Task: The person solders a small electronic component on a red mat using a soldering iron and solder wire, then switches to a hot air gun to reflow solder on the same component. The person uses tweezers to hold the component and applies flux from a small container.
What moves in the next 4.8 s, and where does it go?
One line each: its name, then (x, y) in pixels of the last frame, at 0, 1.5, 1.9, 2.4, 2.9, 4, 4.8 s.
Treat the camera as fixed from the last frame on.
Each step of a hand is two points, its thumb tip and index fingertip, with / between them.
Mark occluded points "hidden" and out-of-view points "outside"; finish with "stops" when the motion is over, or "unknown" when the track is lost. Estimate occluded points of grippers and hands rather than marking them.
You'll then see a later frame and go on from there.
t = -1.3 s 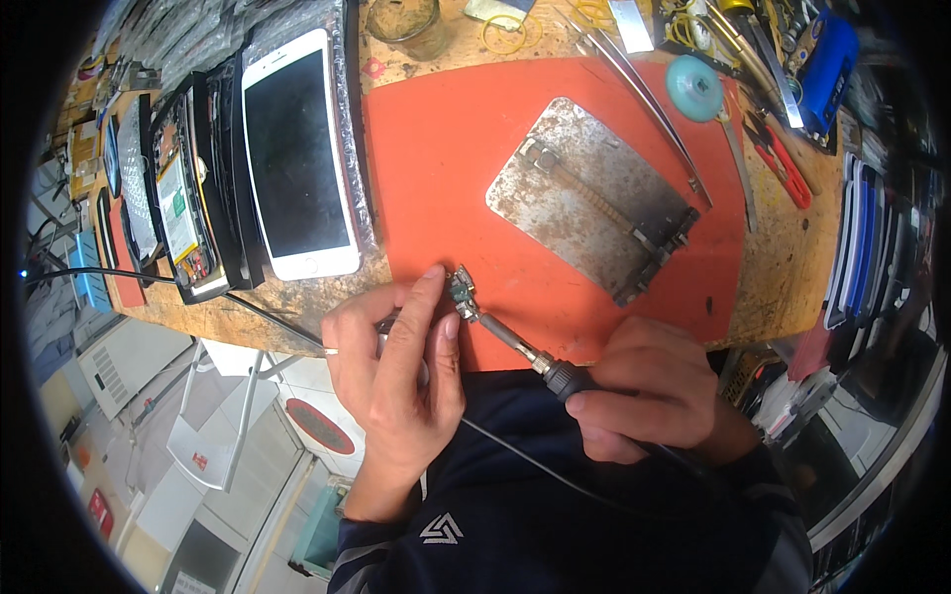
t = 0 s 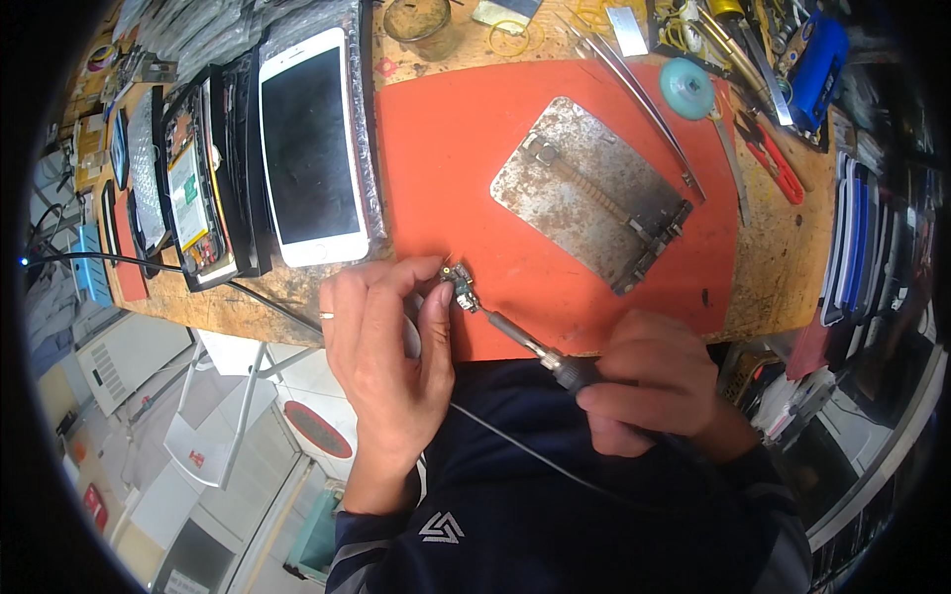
black-handled soldering iron: (576, 376) (616, 406) (566, 370) (567, 366) (566, 368) (830, 268) (811, 240)
small circuit board: (462, 287) (459, 282) (458, 275) (458, 276) (458, 274) (466, 258) (470, 260)
white solder wire spool: (412, 336) (403, 326) (400, 319) (401, 320) (402, 318) hidden (416, 311)
right hand: (586, 405)/(577, 394) (622, 427)/(623, 418) (585, 391)/(578, 376) (582, 388)/(575, 375) (588, 390)/(579, 379) (821, 244)/(837, 229) (810, 250)/(821, 209)

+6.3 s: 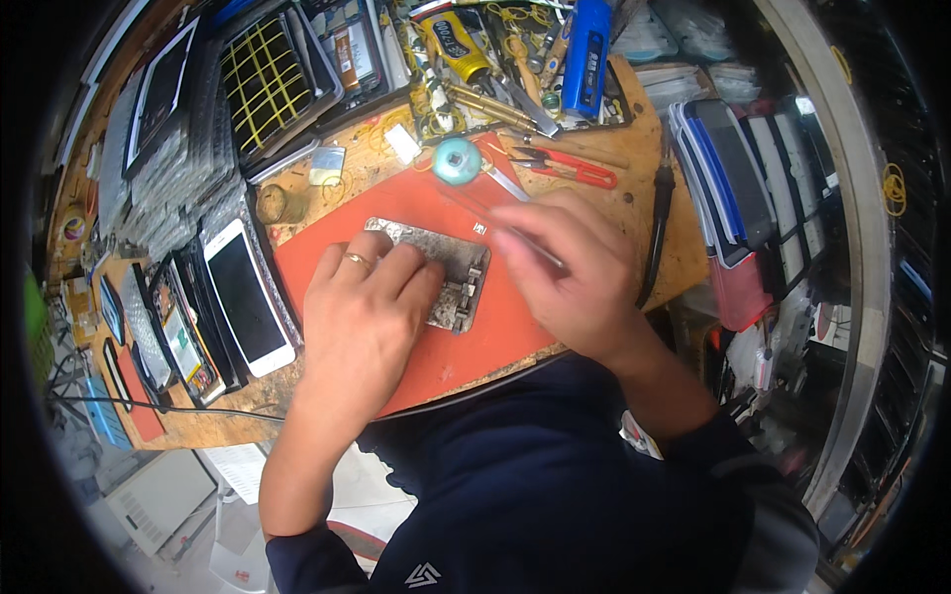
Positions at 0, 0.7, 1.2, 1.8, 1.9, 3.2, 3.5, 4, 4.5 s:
white solder wire spool: hidden hidden (251, 357) (399, 196) (394, 202) stops
long metal tweezers: (528, 242) (572, 311) (564, 325) (582, 323) (644, 317) (673, 239) (697, 221) (700, 215) (704, 209)
tiny silver connector: (480, 229) (480, 229) (508, 242) (552, 238) (619, 233) hidden hidden hidden hidden
left hand: (412, 300)/(424, 274) (390, 334)/(400, 316) (274, 318)/(270, 313) (427, 216)/(407, 199) (490, 271)/(472, 261) unknown
right hand: (513, 234)/(514, 213) (540, 300)/(534, 273) (552, 310)/(550, 293) (581, 323)/(577, 295) (623, 294)/(617, 264) (674, 197)/(673, 178) (694, 180)/(696, 162) (691, 172)/(695, 160) (701, 180)/(704, 163)

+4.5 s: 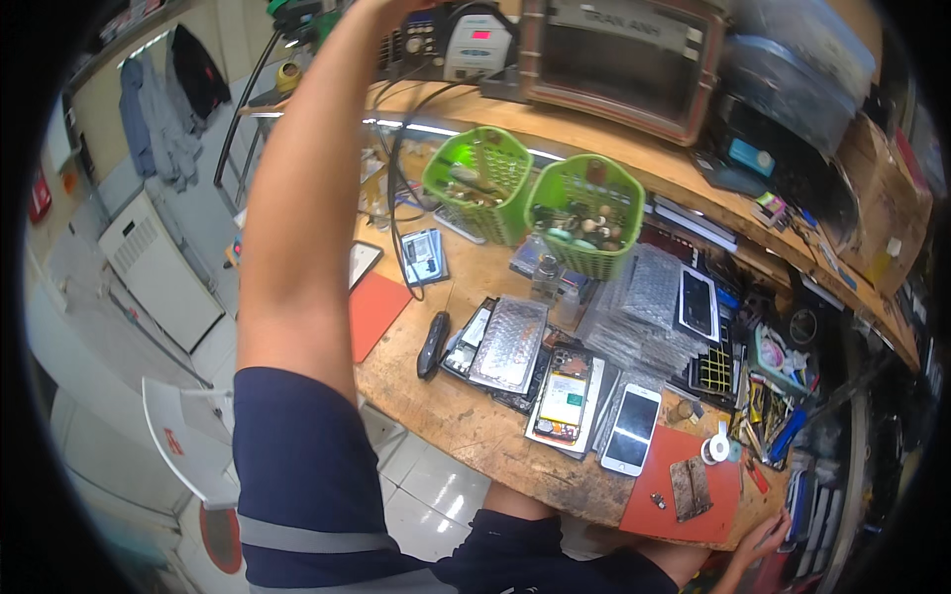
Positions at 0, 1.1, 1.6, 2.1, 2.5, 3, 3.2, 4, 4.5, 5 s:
long metal tweezers: (771, 532) (761, 545) (791, 525) (791, 471) (722, 478) (653, 509) (658, 505) (651, 501) (759, 515) (744, 526)
black hot air gun: hidden (324, 78) (383, 122) (514, 231) (681, 393) (537, 418) (542, 432) (559, 463) (584, 465) (558, 469)
left hand: outside (340, 82)/(313, 81) unknown
right hand: (779, 516)/(784, 509) (771, 529)/(775, 522) (789, 516)/(797, 504) (785, 453)/(809, 427) (721, 473)/(745, 453) (646, 514)/(654, 514) (650, 514)/(658, 508) (643, 504)/(651, 496) (739, 513)/(747, 494) (720, 515)/(727, 506)

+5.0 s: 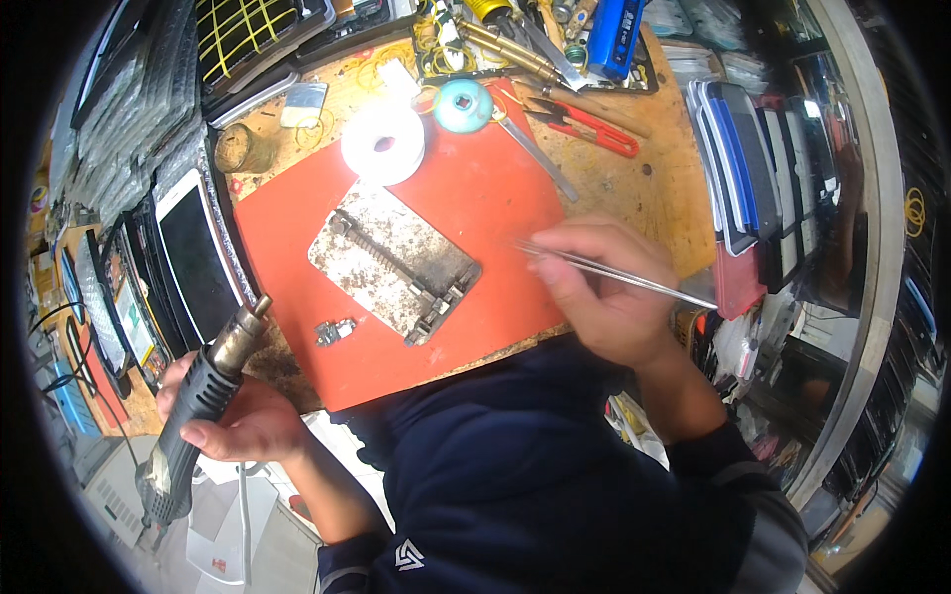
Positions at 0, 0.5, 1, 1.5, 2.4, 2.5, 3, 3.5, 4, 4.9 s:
long metal tweezers: (617, 275) (579, 286) (589, 286) (585, 287) (560, 282) (533, 303) (450, 287) stops
black hot air gun: (199, 408) (195, 408) (197, 403) (188, 399) (189, 384) (191, 380) (203, 382) (206, 378) (207, 377) (205, 392)
left hand: (179, 430)/(165, 376) (175, 430)/(160, 383) (174, 425)/(158, 381) (171, 440)/(157, 364) (187, 385)/(157, 340) (202, 376)/(166, 330) (225, 375)/(175, 329) (234, 370)/(178, 327) (234, 370)/(177, 328) (225, 393)/(175, 350)
right hand: (540, 263)/(541, 242) (514, 263)/(517, 242) (518, 263)/(520, 241) (520, 267)/(519, 246) (496, 291)/(482, 267) (461, 315)/(440, 294) (394, 319)/(376, 306) (398, 313)/(378, 302) (395, 314)/(376, 304) (398, 308)/(379, 295)

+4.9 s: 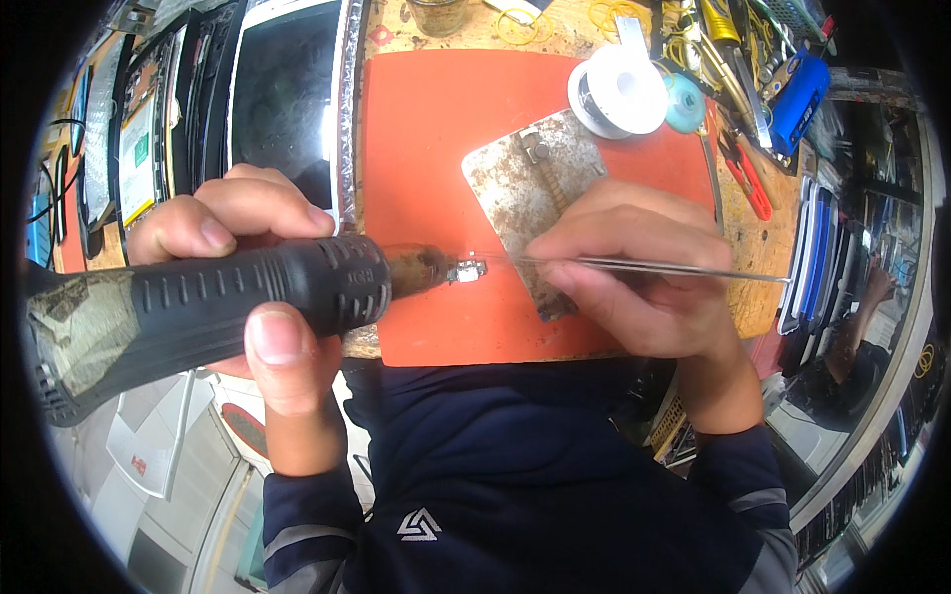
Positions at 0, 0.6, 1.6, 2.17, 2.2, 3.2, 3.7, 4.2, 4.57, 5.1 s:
black hot air gun: (235, 304) (248, 302) (249, 301) (252, 317) (253, 317) (248, 308) stops
left hand: (287, 322)/(196, 216) (329, 307)/(210, 210) (331, 311)/(210, 213) (334, 336)/(211, 229) (337, 340)/(211, 230) (335, 331)/(211, 225) stops
right hand: (547, 271)/(541, 249) (546, 269)/(534, 241) (538, 281)/(527, 257) stops

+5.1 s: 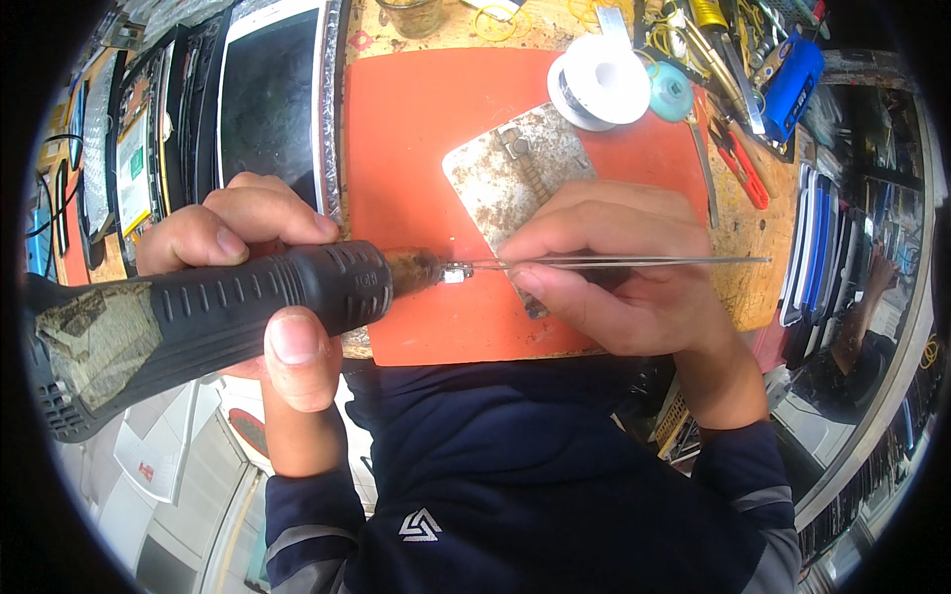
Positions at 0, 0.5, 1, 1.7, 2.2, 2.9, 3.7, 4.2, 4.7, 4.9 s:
right hand: (528, 275)/(510, 255) (522, 276)/(518, 257) (535, 258)/(524, 242) (527, 256)/(521, 240) (536, 256)/(520, 238) (530, 270)/(527, 261) (535, 276)/(514, 259) (532, 275)/(518, 259) stops

